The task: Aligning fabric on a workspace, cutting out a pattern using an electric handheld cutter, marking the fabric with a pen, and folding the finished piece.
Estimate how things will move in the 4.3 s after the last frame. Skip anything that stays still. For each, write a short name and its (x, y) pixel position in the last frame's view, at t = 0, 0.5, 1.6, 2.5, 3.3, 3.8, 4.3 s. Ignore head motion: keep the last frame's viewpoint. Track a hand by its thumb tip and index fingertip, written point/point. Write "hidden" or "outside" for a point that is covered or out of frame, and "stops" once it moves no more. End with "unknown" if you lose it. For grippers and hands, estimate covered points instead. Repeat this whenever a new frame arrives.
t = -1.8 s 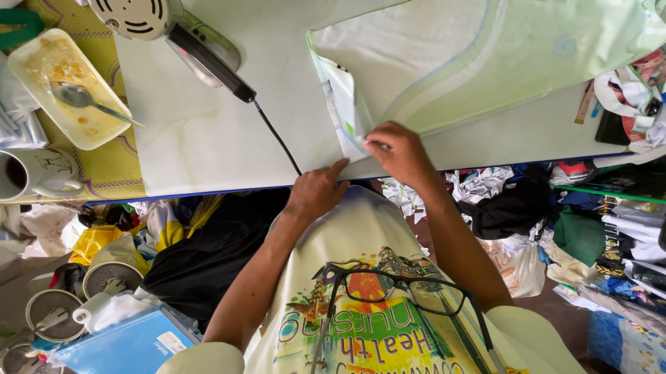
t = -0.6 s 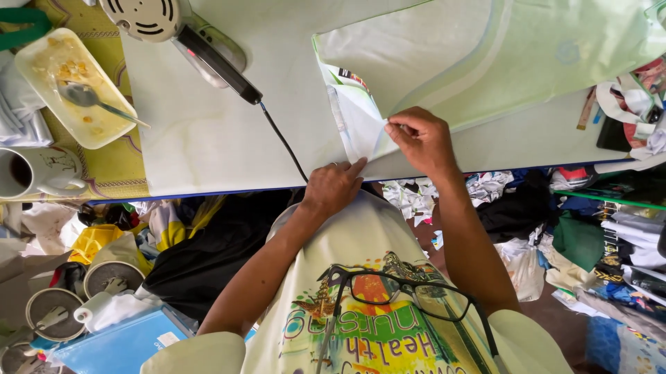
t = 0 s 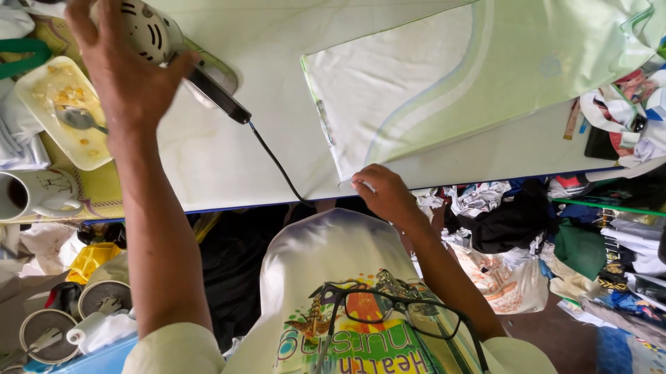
electric handheld fabric cutter: (161, 47) (289, 176) (385, 222) (371, 190) (357, 139) (348, 104) (342, 82)
thin pale fabric offcut strip: hidden hidden hidden hidden hidden (321, 129) (318, 112)
left hand: (194, 50)/outside (318, 199)/(307, 163) (346, 176)/(344, 174) (343, 176)/(339, 175) (337, 173)/(333, 175) (330, 172)/(330, 175) (330, 171)/(336, 172)
right hand: (356, 184)/(353, 182) (292, 222)/(297, 190) (370, 239)/(385, 232) (364, 209)/(371, 192) (339, 161)/(342, 180) (327, 133)/(328, 151) (320, 116)/(322, 137)

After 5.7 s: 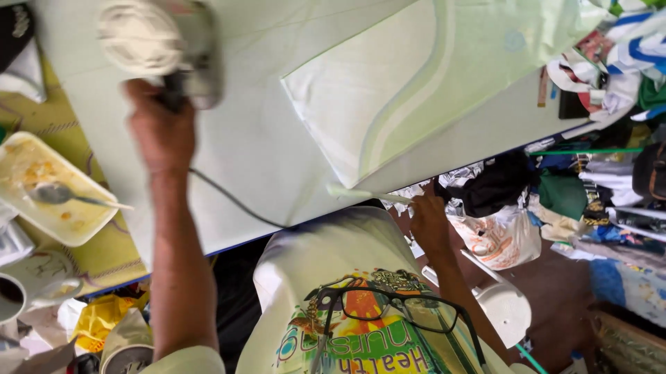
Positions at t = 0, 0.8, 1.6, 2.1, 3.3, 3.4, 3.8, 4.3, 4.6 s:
pale green and white fabric piece: (432, 83) (460, 68) (396, 95) (364, 96) (367, 98) (367, 81) (392, 45) (399, 18) (400, 47)
electric handheld fabric cutter: (161, 47) (127, 52) stops
left hand: (185, 102)/(159, 92) (341, 151)/(329, 159) (249, 176)/(227, 173) (310, 152)/(286, 122) (534, 131)/(495, 108) (525, 85)/(487, 64) (346, 74)/(352, 63) (350, 131)/(354, 128) (359, 158)/(360, 150)
right hand: (415, 207)/(413, 205) (509, 97)/(510, 93) (504, 56)/(523, 38) (429, 103)/(436, 94) (436, 102)/(447, 91) (432, 103)/(442, 93) (445, 2)/outside (419, 122)/(415, 116) (433, 142)/(436, 147)

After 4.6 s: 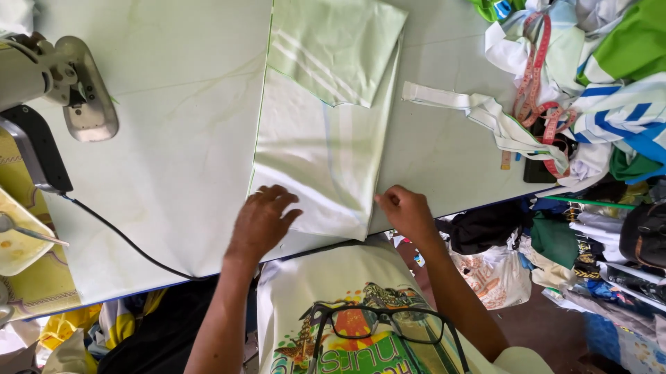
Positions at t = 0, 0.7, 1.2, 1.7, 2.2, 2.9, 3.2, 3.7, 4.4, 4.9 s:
pale green and white fabric piece: (328, 114) (319, 144) (311, 154) (313, 154) (312, 149) (316, 154) (312, 138) (294, 102) (304, 117) (304, 124)
blue pen: (518, 157) (518, 157) (518, 157) (518, 157) (518, 157) (518, 157) (518, 157) (518, 157) (479, 181) (442, 203)
left hand: (296, 210)/(298, 202) (313, 196)/(312, 184) (229, 153)/(226, 152) (223, 112)/(225, 112) (366, 210)/(365, 207) (328, 170)/(324, 127) (332, 161)/(325, 118) (308, 144)/(281, 104) (332, 150)/(327, 108) (329, 120)/(314, 82)
right hand: (379, 198)/(384, 201) (355, 186)/(354, 194) (366, 210)/(374, 215) (368, 211)/(374, 216) (373, 208)/(374, 208) (355, 184)/(367, 161) (337, 176)/(349, 150) (496, 158)/(498, 156) (507, 166)/(509, 163) (459, 204)/(457, 198)

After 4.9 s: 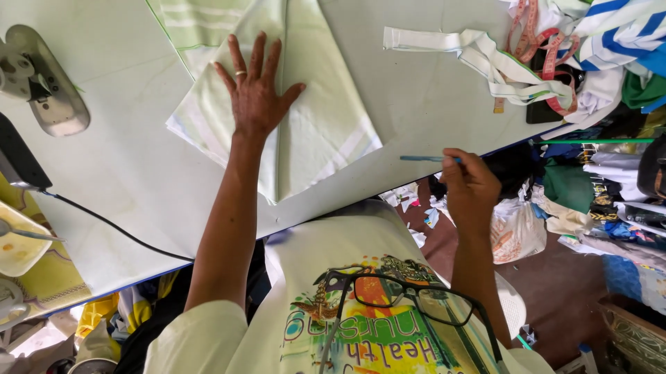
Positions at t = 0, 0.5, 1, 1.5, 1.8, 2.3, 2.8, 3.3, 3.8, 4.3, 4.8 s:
pale green and white fabric piece: (276, 93) (270, 95) (275, 109) (267, 106) stops
blue pen: (430, 159) (425, 152) (340, 161) (318, 168) (298, 183) (296, 180) (289, 161) (290, 165) (309, 161) (306, 143) (308, 148)
left hand: (302, 86)/(279, 45) (313, 186)/(302, 177) (261, 193)/(251, 188) (234, 176)/(243, 172) (239, 179)/(237, 164) (244, 179)/(236, 164) (257, 185)/(245, 170) (263, 177)/(257, 172) (259, 178)/(255, 176) (257, 175)/(251, 172) (261, 186)/(251, 172)
right hand: (447, 157)/(445, 151) (410, 152)/(411, 152) (344, 166)/(344, 158) (316, 171)/(314, 167) (304, 185)/(301, 179) (303, 180)/(300, 176) (298, 163)/(296, 158) (296, 167)/(298, 165) (316, 167)/(314, 158) (313, 150)/(315, 142) (318, 160)/(319, 150)

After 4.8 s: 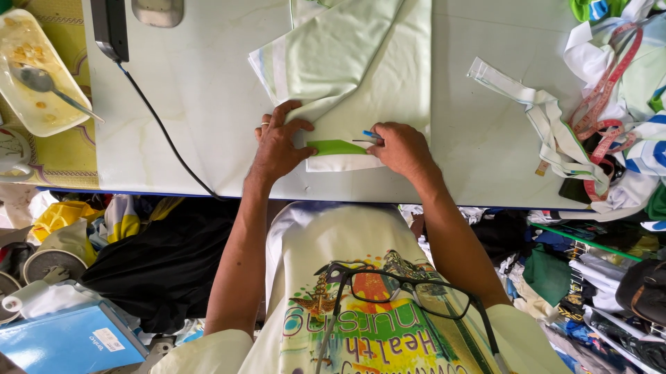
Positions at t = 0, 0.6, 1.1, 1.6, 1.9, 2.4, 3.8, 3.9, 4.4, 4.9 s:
blue pen: (369, 134) (394, 128) (367, 146) (354, 151) (352, 150) (353, 149) (356, 149) (364, 147) (442, 165) (436, 80)
left hand: (313, 151)/(311, 134) (315, 157)/(310, 133) (317, 151)/(307, 145) (312, 149)/(314, 130) (312, 150)/(314, 129) (313, 151)/(314, 129) (313, 151)/(314, 129) (313, 151)/(314, 129) (313, 150)/(315, 129) (294, 123)/(296, 96)
right hand: (372, 150)/(377, 142) (388, 126)/(390, 122) (349, 139)/(349, 132) (338, 144)/(338, 140) (337, 143)/(336, 140) (338, 141)/(337, 139) (342, 141)/(340, 138) (350, 138)/(348, 134) (430, 152)/(432, 147) (405, 66)/(414, 61)

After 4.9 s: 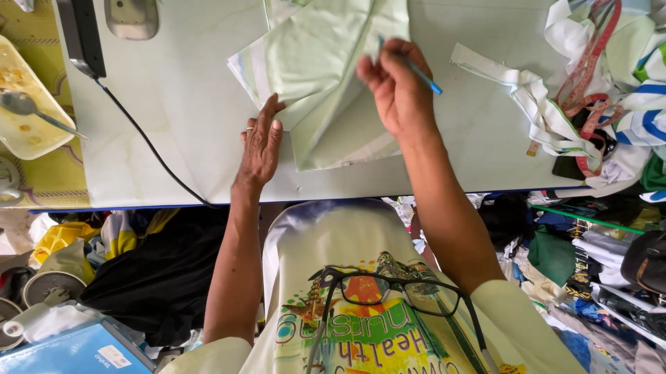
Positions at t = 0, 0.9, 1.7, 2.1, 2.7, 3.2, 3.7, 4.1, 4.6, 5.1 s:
pale green and white fabric piece: (328, 81) (335, 83) (335, 83) (335, 84) (334, 74) (342, 61) (346, 47) (343, 43) (338, 6) outside
blue pen: (414, 69) (337, 142) (339, 142) (338, 143) (467, 104) (325, 91) (484, 126) (514, 120) stops
left hand: (276, 123)/(278, 96) (293, 137)/(291, 108) (291, 137)/(289, 107) (291, 136)/(290, 107) (317, 168)/(323, 164) (257, 72)/(245, 62) (372, 174)/(375, 149) (356, 154)/(357, 152) (350, 103)/(341, 63) outside
right hand: (382, 57)/(390, 50) (325, 136)/(321, 131) (326, 135)/(322, 131) (327, 135)/(322, 132) (455, 99)/(447, 104) (340, 103)/(329, 82) (482, 147)/(489, 133) (438, 127)/(447, 118) stops

